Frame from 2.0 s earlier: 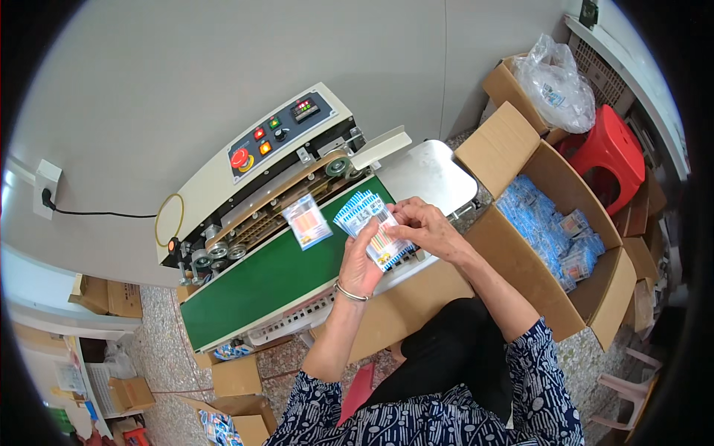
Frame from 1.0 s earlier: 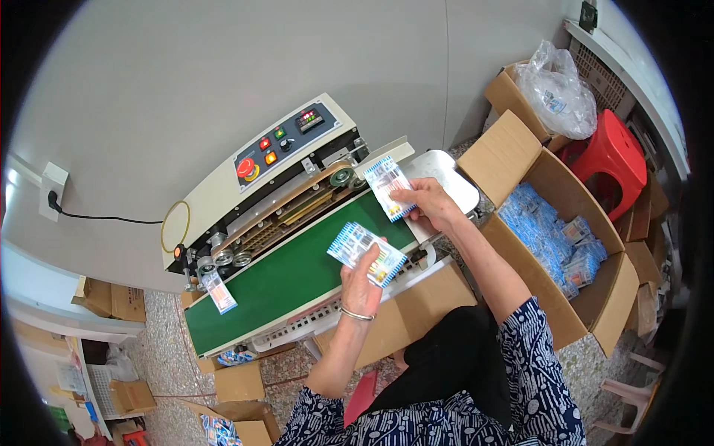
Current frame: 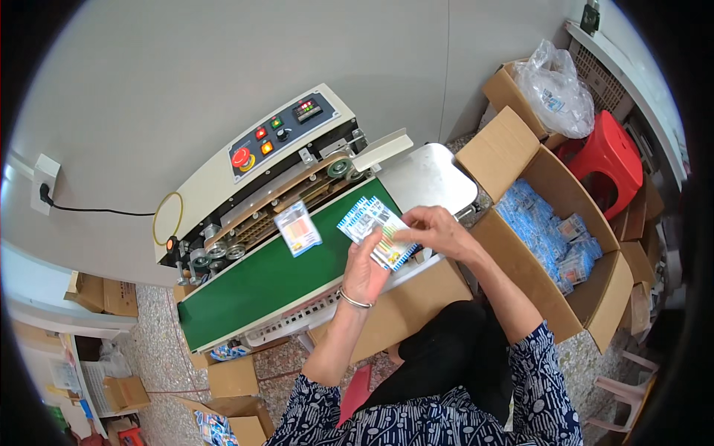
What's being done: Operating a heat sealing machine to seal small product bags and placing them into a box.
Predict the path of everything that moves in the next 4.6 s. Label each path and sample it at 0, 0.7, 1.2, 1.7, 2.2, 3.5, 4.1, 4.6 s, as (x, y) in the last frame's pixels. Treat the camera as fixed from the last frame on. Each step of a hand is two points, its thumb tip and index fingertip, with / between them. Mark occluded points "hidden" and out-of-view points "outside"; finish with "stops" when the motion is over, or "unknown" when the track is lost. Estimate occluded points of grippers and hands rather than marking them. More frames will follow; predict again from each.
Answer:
small blue-edged bag with yellow-green contents: (383, 236) (385, 176) (361, 185) (359, 186) (388, 182) (260, 257) (260, 257) hidden
small blue-edged product bag: (355, 221) (363, 245) (374, 255) (377, 241) (369, 265) (386, 206) (359, 188) (315, 224)
left hand: (378, 230)/(380, 216) (374, 241)/(374, 233) (384, 251)/(383, 241) (373, 231)/(384, 223) (370, 260)/(376, 249) (367, 223)/(375, 210) (385, 275)/(394, 263) (424, 302)/(430, 292)
right hand: (398, 235)/(405, 230) (393, 180)/(396, 185) (365, 188)/(371, 191) (381, 186)/(395, 188) (399, 190)/(395, 190) (396, 217)/(395, 223) (366, 193)/(369, 198) (371, 250)/(389, 243)

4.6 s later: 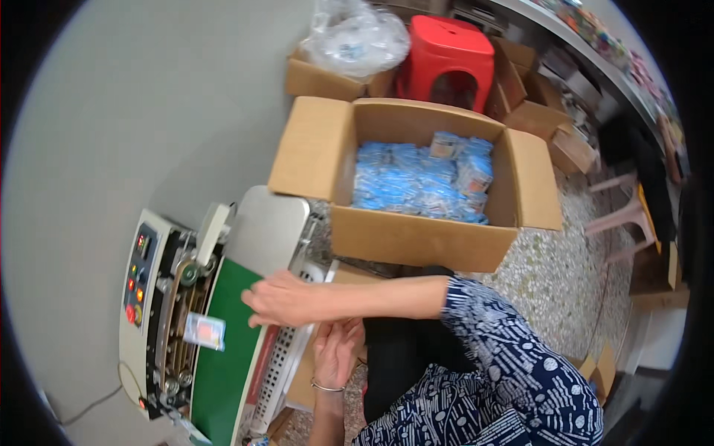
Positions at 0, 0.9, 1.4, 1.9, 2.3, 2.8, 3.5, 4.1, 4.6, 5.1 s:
small blue-edged product bag: hidden (480, 140) (483, 119) (301, 236) (181, 294) (179, 289) (173, 401) stops
small blue-edged product bag: hidden (442, 152) (394, 149) (294, 252) (251, 295) (268, 319) (257, 311) (236, 245) (229, 283) (248, 270)
left hand: (338, 326)/(340, 312) (434, 155)/(425, 153) (388, 156)/(385, 154) (299, 262)/(297, 252) (257, 303)/(255, 293) (275, 327)/(272, 318) (264, 321)/(261, 310) (271, 315)/(267, 304) (350, 324)/(345, 312) (373, 322)/(370, 311)
right hand: (258, 321)/(269, 304) (391, 324)/(389, 316) (416, 262)/(416, 249) (320, 229)/(311, 244) (258, 243)/(261, 250) (235, 251)/(242, 256) (229, 261)/(243, 267) (244, 246)/(250, 247) (228, 286)/(236, 285) (257, 264)/(259, 270)

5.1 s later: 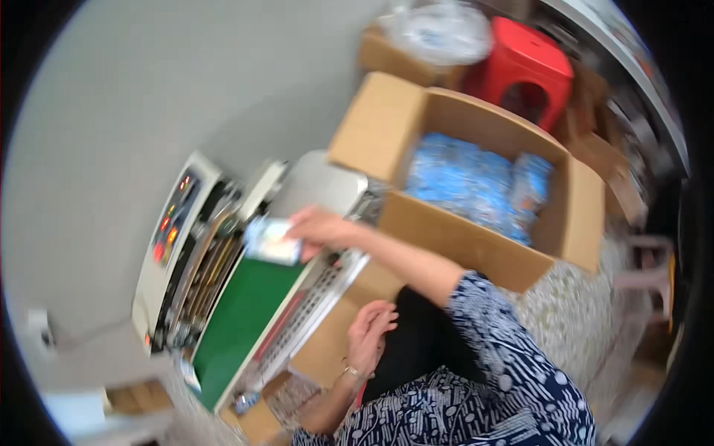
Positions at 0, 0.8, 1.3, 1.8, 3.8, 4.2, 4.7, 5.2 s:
small blue-edged product bag: (273, 241) (257, 220) (251, 227) (235, 245) (235, 245) hidden hidden hidden
left hand: (386, 314)/(386, 303) (383, 319)/(385, 311) (381, 323)/(382, 314) (379, 324)/(379, 315) (430, 309)/(432, 298) (427, 303)/(429, 294) stops
right hand: (284, 236)/(284, 242) (269, 226)/(271, 227) (263, 229)/(266, 233) (257, 222)/(272, 215) (517, 170)/(515, 154) (518, 202)/(499, 168) (514, 205)/(509, 179) (514, 209)/(523, 190)

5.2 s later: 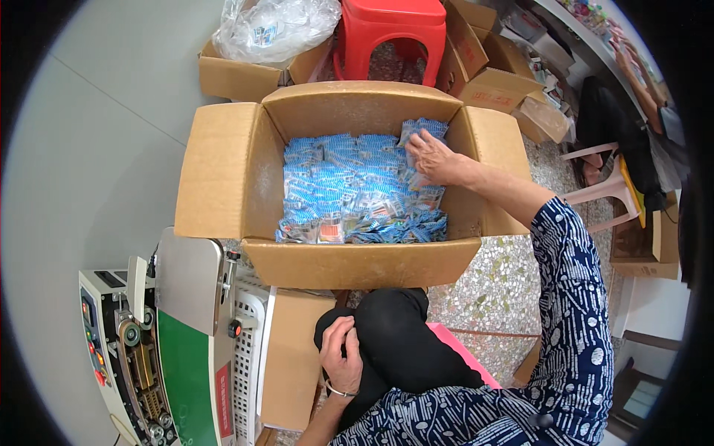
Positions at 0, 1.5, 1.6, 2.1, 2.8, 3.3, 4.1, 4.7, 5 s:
stack of blue-edged product bags: (422, 173) (204, 355) (201, 355) (186, 368) (179, 361) (207, 399) (210, 408) (192, 400) (172, 398)
small blue-edged product bag: hidden hidden hidden (202, 318) (184, 304) (165, 299) (154, 311) (164, 363) (164, 363)
left hand: (353, 331)/(351, 322) (229, 311)/(222, 290) (224, 313)/(217, 292) (203, 329)/(194, 308) (197, 331)/(186, 312) (222, 378)/(213, 362) (229, 389)/(221, 377) (209, 381)/(202, 367) (188, 379)/(187, 356)
right hand: (426, 184)/(430, 160) (236, 316)/(239, 298) (236, 325)/(239, 307) (222, 309)/(224, 307) (199, 300)/(208, 298) (174, 294)/(183, 292) (163, 308)/(172, 305) (155, 336)/(168, 326) (186, 361)/(197, 360)

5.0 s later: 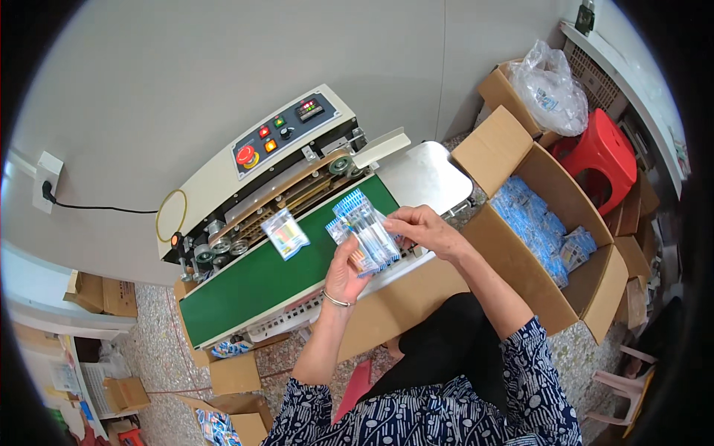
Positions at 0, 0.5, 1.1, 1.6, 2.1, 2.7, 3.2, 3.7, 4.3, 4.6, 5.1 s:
stack of blue-edged product bags: (364, 233) (365, 232) (359, 260) (365, 275) (368, 278) (361, 271) (370, 238) (378, 228) (382, 227) (382, 225) (359, 243)
small blue-edged product bag: hidden (405, 193) (386, 157) (365, 152) (356, 159) (210, 294) (210, 294) (210, 294) (210, 294) (210, 294) hidden
small blue-edged product bag: hidden hidden hidden hidden hidden hidden hidden hidden hidden (408, 185) (390, 173)
left hand: (353, 237)/(363, 223) (361, 234)/(366, 220) (354, 265)/(364, 248) (360, 282)/(367, 260) (363, 285)/(370, 264) (358, 277)/(361, 259) (363, 243)/(368, 227) (360, 232)/(373, 222) (372, 232)/(388, 214) (375, 231)/(382, 216) (355, 245)/(363, 228)
right hand: (387, 224)/(383, 232) (403, 213)/(399, 215) (397, 186)/(390, 184) (387, 180)/(383, 175) (370, 184)/(365, 176) (341, 208)/(355, 204) (391, 218)/(387, 231) (403, 210)/(393, 217) (401, 227)/(402, 213) (414, 201)/(407, 192) (397, 176)/(396, 180)

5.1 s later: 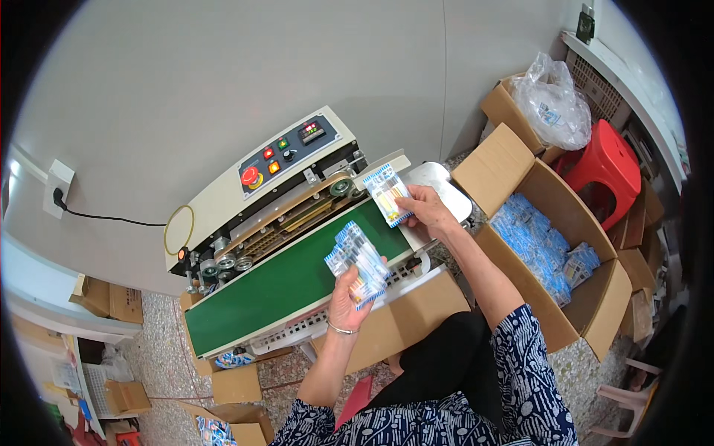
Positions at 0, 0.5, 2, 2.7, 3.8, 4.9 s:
stack of blue-edged product bags: (357, 264) (361, 276) (369, 278) (368, 271) (372, 249) (376, 261)
small blue-edged product bag: (388, 195) (358, 207) (210, 298) (210, 298) hidden hidden
small blue-edged bag with pink contents: hidden hidden (374, 196) (324, 228) (324, 228) hidden
small blue-edged product bag: hidden hidden hidden hidden (385, 225) (338, 222)
left hand: (352, 266)/(361, 249) (354, 278)/(365, 261) (369, 280)/(377, 255) (368, 273)/(377, 250) (373, 251)/(377, 233) (377, 261)/(385, 243)
right hand: (396, 198)/(394, 202) (363, 210)/(363, 213) (379, 204)/(379, 210) (354, 212)/(364, 221) (393, 237)/(388, 239) (357, 213)/(370, 214)

